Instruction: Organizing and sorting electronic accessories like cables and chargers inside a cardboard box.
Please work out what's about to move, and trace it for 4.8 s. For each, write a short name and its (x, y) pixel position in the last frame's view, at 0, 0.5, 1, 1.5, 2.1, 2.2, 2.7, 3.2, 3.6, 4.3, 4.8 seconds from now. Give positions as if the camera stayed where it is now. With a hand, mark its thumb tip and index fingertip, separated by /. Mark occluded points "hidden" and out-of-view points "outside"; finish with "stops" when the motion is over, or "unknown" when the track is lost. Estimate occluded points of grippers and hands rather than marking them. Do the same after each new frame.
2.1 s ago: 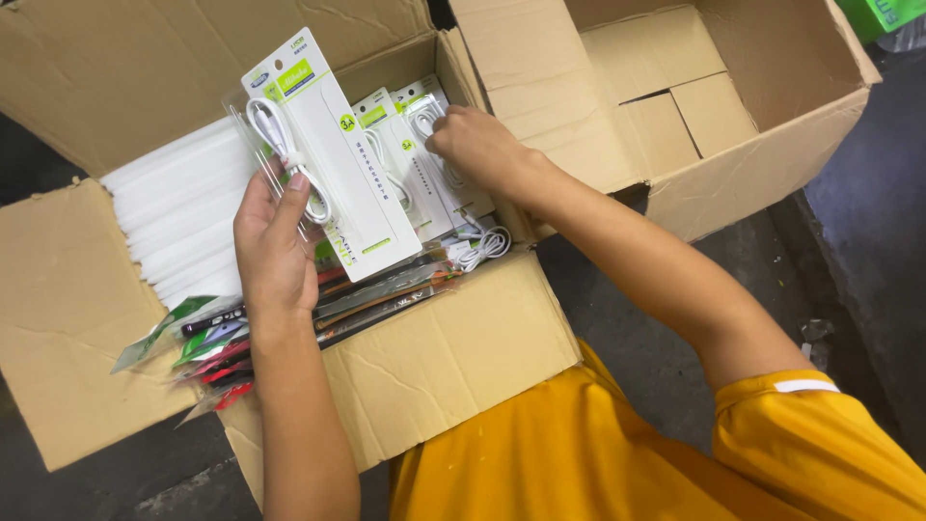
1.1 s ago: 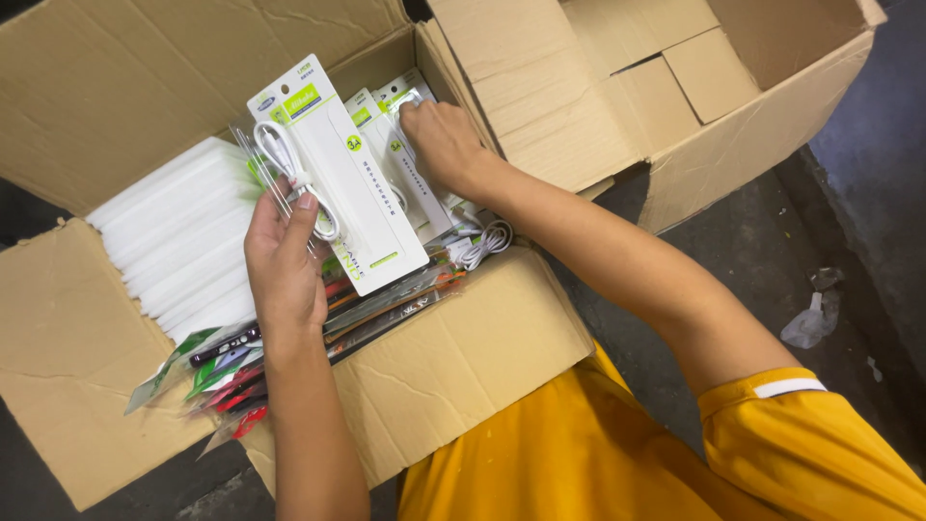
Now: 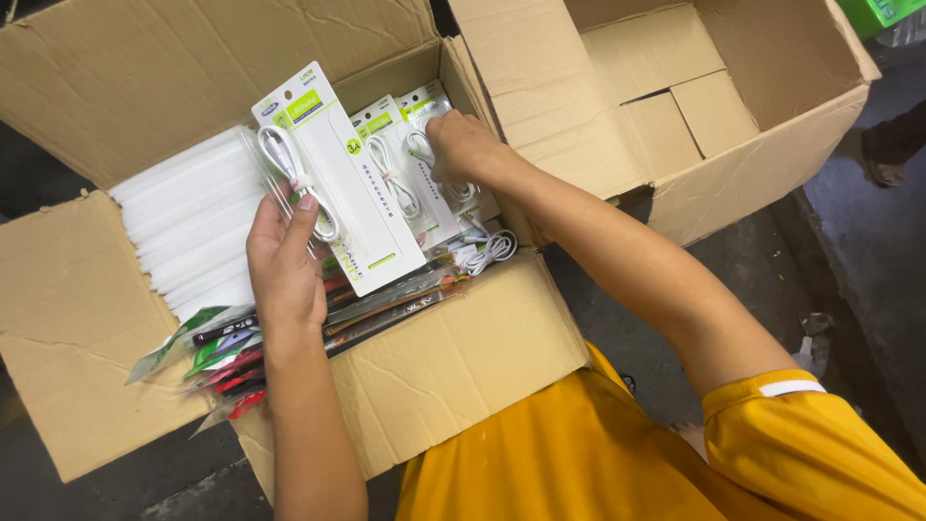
white and green backing card: (339, 179) (337, 179) (338, 181) (320, 180) (280, 175) (278, 178) (287, 180) (290, 182) (294, 183) (299, 186) (301, 186)
white cable in clear blister: (298, 182) (298, 182) (299, 184) (280, 184) (237, 186) (235, 190) (246, 190) (250, 193) (255, 193) stops
left hand: (309, 200)/(301, 175) (306, 200)/(298, 176) (307, 201)/(299, 177) (291, 201)/(282, 177) (249, 206)/(239, 180) (250, 207)/(239, 180) (257, 209)/(246, 185) (261, 210)/(249, 184) (264, 209)/(252, 186) (272, 211)/(258, 185) (273, 210)/(261, 186)
right hand: (442, 172)/(441, 146) (446, 146)/(444, 137) (447, 150)/(440, 144) (462, 186)/(441, 160) (443, 199)/(455, 213) (446, 202)/(455, 218) (451, 180)/(444, 175) (447, 161)/(432, 138) (401, 182)/(417, 160) (417, 180)/(431, 169) (413, 177)/(428, 170)

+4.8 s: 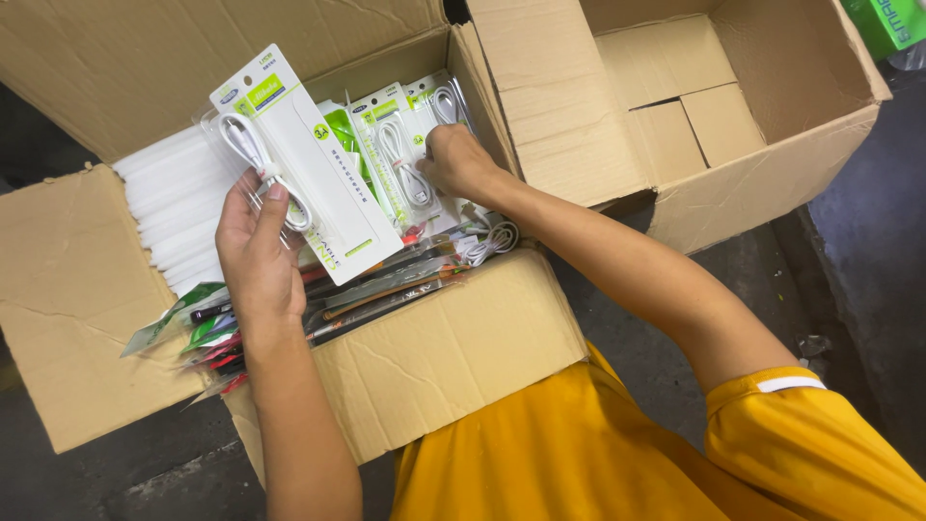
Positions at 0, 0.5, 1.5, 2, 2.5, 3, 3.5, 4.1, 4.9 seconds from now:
white and green backing card: (307, 166) (379, 157) (447, 123) (439, 135) (441, 137) (439, 138) (435, 138) (441, 142) (466, 125)
white cable in clear blister: (266, 171) (336, 155) (349, 148) (347, 153) (352, 154) (352, 155) (351, 155) (351, 154) (433, 119)
left hand: (278, 188)/(267, 165) (349, 175)/(336, 151) (354, 168)/(349, 155) (353, 173)/(346, 157) (355, 174)/(348, 158) (354, 175)/(349, 158) (354, 175)/(348, 158) (356, 175)/(350, 159) (429, 115)/(417, 109)
right hand: (419, 166)/(434, 160) (411, 140)/(407, 126) (483, 121)/(461, 60) (473, 148)/(456, 109) (472, 229)/(439, 138) (470, 204)/(444, 137) (466, 224)/(435, 133) (419, 182)/(434, 115) (446, 125)/(437, 91)

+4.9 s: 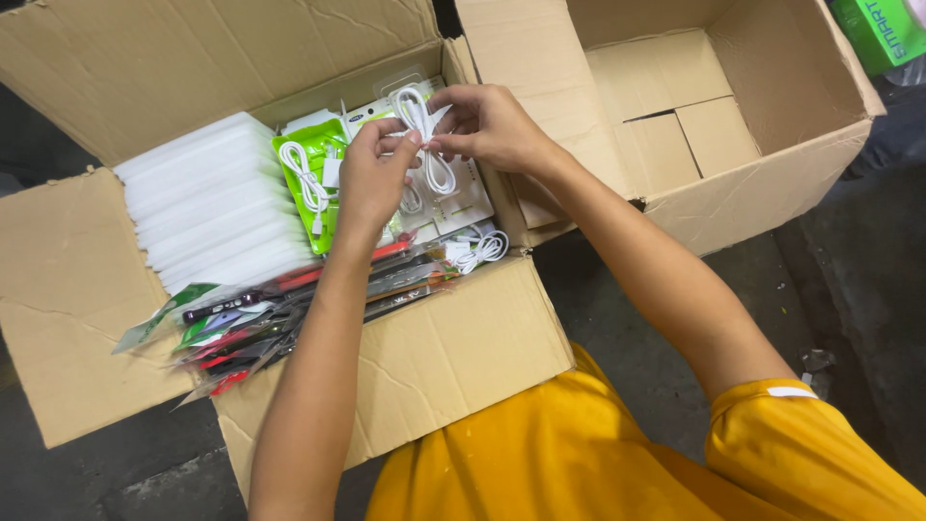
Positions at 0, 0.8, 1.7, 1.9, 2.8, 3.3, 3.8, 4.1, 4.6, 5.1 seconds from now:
white cable in clear blister: (422, 140) (440, 148) (447, 151) (446, 151) (451, 153) stops
left hand: (418, 137)/(408, 131) (432, 140)/(413, 138) (416, 210)/(421, 176) (407, 205)/(413, 183) (426, 201)/(420, 177) (422, 201)/(421, 187) (384, 163)/(394, 148) (384, 156)/(391, 141) (391, 167)/(401, 152) (350, 240)/(359, 222)
right hand: (434, 147)/(427, 114) (455, 141)/(448, 124) (444, 189)/(432, 159) (444, 189)/(434, 161) (450, 168)/(447, 160) (450, 168)/(448, 161) (441, 222)/(424, 184) (443, 231)/(441, 203) (440, 225)/(438, 204) (511, 269)/(466, 264)

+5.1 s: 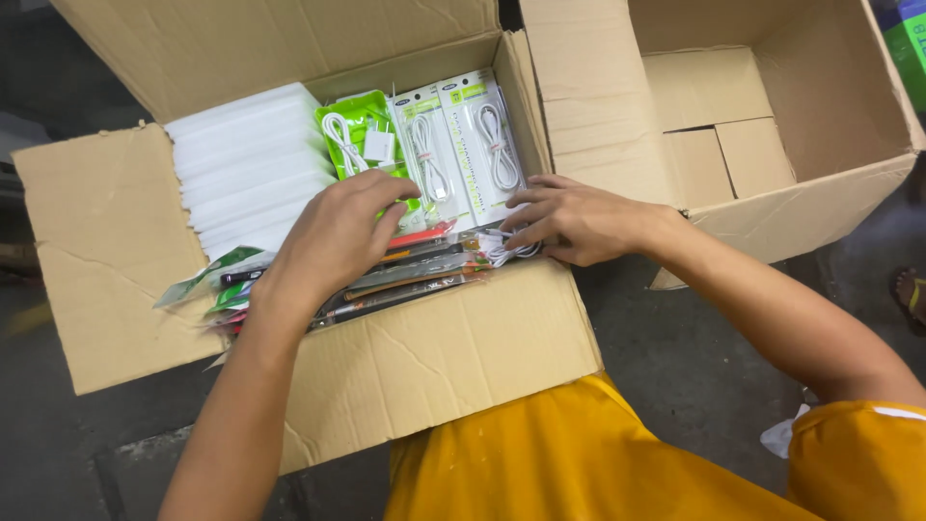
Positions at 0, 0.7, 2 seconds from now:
cardboard box of accessories: (362, 200) (370, 227) (368, 217)
left hand: (401, 208)/(410, 192) (136, 354)/(75, 344) (231, 390)/(267, 328)
right hand: (544, 259)/(502, 250) (445, 269)/(426, 247) (322, 357)/(273, 321)

